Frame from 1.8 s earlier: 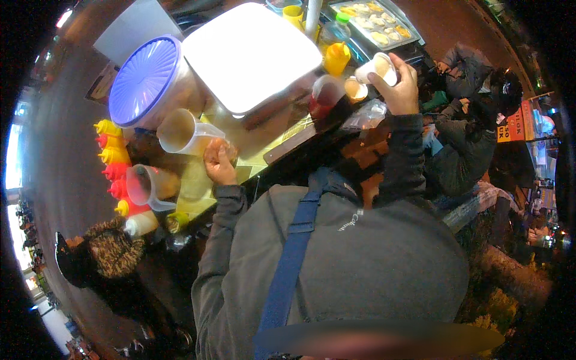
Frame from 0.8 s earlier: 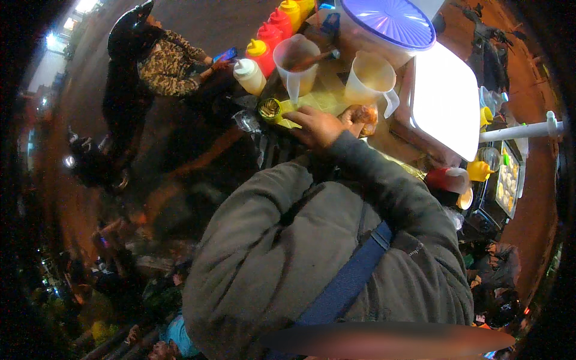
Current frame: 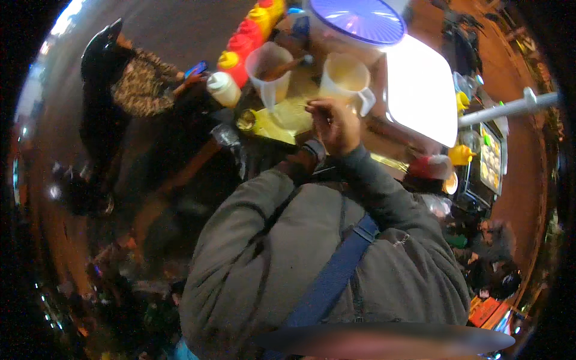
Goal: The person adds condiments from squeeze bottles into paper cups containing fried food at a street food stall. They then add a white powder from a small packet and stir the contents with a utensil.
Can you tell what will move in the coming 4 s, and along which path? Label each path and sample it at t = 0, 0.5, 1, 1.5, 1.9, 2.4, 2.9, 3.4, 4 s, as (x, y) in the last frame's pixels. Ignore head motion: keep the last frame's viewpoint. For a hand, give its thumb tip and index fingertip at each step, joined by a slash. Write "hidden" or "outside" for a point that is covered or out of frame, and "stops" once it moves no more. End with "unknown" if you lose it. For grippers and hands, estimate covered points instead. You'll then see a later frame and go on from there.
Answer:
small plastic bag of fried food: (342, 124) (344, 130) (346, 135) (351, 150) (373, 149) (412, 100) (418, 92) stops
empty translucent plastic jug: (345, 80) (345, 80) (345, 80) (345, 80) (345, 80) (345, 80) (345, 78) (274, 64) (277, 58)
translucent plastic jug with fried food: (270, 71) (270, 71) (270, 71) (270, 71) (270, 71) (270, 71) (270, 69) (275, 128) (344, 96)
wooden stirring utensil: (285, 67) (285, 67) (285, 67) (285, 67) (285, 67) (285, 67) (285, 67) (285, 67) (348, 100)
left hand: (343, 116)/(342, 114) (339, 111)/(340, 109) (346, 115)/(346, 112) (349, 118)/(351, 123) (379, 116)/(377, 121) (311, 103)/(301, 92) (269, 87)/(269, 90) (258, 156)/(261, 150) (326, 121)/(320, 114)
right hand: (308, 115)/(310, 107) (357, 126)/(361, 120) (352, 125)/(354, 120) (370, 128)/(366, 129) (393, 131)/(388, 127) (419, 95)/(431, 92) (354, 96)/(367, 88) (294, 76)/(300, 67) (344, 133)/(353, 119)

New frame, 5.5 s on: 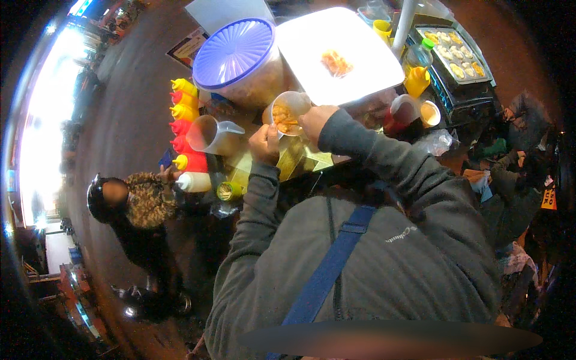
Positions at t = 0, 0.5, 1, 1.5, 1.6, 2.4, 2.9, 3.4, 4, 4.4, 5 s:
translucent plastic jug with fried food: (289, 114) (291, 115) (282, 113) (284, 115) (288, 115) (287, 115) (286, 115) (277, 117) (272, 115) (284, 115) (285, 122)
left hand: (273, 125)/(273, 137) (272, 122)/(271, 134) (264, 121)/(264, 132) (267, 120)/(264, 132) (270, 121)/(266, 133) (266, 122)/(265, 134) (269, 122)/(265, 135) (260, 130)/(260, 140) (257, 130)/(263, 136) (267, 127)/(268, 138) (273, 132)/(270, 144)
right hand: (308, 134)/(314, 127) (313, 131)/(317, 131) (300, 131)/(300, 129) (297, 117)/(297, 116) (304, 126)/(305, 125) (312, 118)/(312, 115) (313, 125)/(311, 122) (304, 124)/(303, 121) (296, 124)/(292, 119) (314, 128)/(314, 124) (305, 117)/(305, 113)

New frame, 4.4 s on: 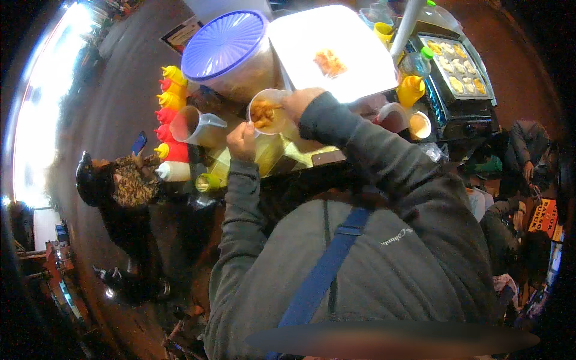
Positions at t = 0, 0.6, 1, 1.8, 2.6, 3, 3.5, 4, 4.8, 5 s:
translucent plastic jug with fried food: (268, 112) (268, 119) (267, 116) (275, 124) (275, 117) (275, 116) (281, 117) (277, 114) (276, 114) (274, 110)
wooden stirring utensil: (272, 107) (270, 105) (274, 108) (278, 120) (276, 114) (276, 111) (279, 128) (284, 113) (276, 119) (293, 111)
left hand: (250, 122)/(250, 133) (255, 127)/(251, 139) (251, 128)/(248, 140) (256, 139)/(257, 150) (257, 128)/(261, 138) (258, 126)/(257, 136) (260, 127)/(259, 139) (254, 124)/(261, 129) (255, 124)/(262, 128) (250, 122)/(258, 127)
right hand: (296, 127)/(297, 123) (288, 116)/(288, 111) (291, 121)/(292, 115) (289, 136)/(288, 134) (296, 121)/(296, 118) (295, 124)/(294, 120) (301, 132)/(302, 131) (307, 121)/(311, 116) (299, 122)/(295, 117) (313, 102)/(312, 99)

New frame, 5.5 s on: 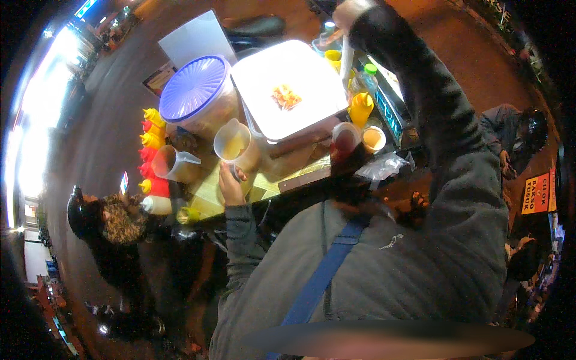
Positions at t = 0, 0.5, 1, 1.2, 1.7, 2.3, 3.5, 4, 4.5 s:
yellow squeeze bottle: (361, 109) (361, 109) (361, 109) (359, 107) (413, 82) (443, 117) (428, 51) (431, 53) (440, 57)
left hand: (220, 163)/(235, 167) (223, 167)/(235, 165) (231, 189)/(226, 187) (244, 188)/(239, 185) (264, 194)/(262, 191) (310, 187)/(306, 176) (307, 166)/(304, 164) stops
right hand: (338, 34)/(352, 30) (319, 41)/(319, 41) (386, 110)/(390, 95) (351, 117)/(365, 105) (412, 76)/(438, 55) (437, 114)/(447, 77) (413, 57)/(403, 51) (415, 56)/(406, 52) (428, 59)/(418, 53)

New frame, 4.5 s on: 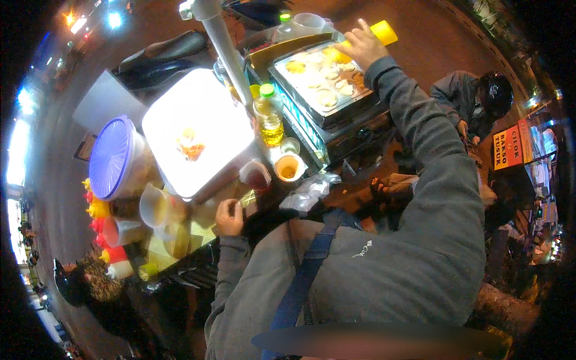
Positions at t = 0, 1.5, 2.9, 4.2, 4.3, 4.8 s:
yellow squeeze bottle: (365, 42) (354, 31) (391, 57) (391, 60) (390, 66) (389, 64)
right hand: (352, 48)/(338, 44) (341, 36)/(332, 35) (381, 60)/(371, 58) (378, 63)/(364, 59) (377, 69)/(364, 66) (378, 65)/(364, 61)

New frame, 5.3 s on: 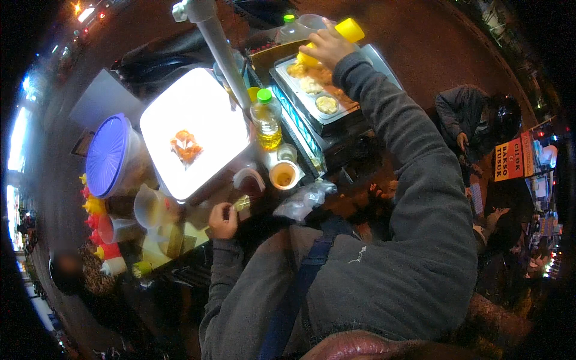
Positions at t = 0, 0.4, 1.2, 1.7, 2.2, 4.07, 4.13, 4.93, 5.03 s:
yellow squeeze bottle: (330, 42) (332, 42) (365, 31) (371, 37) (367, 58) (263, 146) stops
left hand: (231, 207)/(228, 205) (234, 207)/(230, 206) (233, 208)/(230, 207) (233, 209)/(230, 208) (233, 208)/(229, 207) (221, 257)/(218, 251) (220, 258)/(217, 252) (227, 244)/(222, 235) (232, 227)/(223, 215)
right hand: (323, 50)/(303, 44) (323, 50)/(306, 49) (355, 36)/(344, 33) (360, 40)/(348, 39) (356, 53)/(364, 34) (281, 147)/(283, 123) (287, 149)/(288, 125) (290, 183)/(285, 156) (290, 183)/(286, 155)

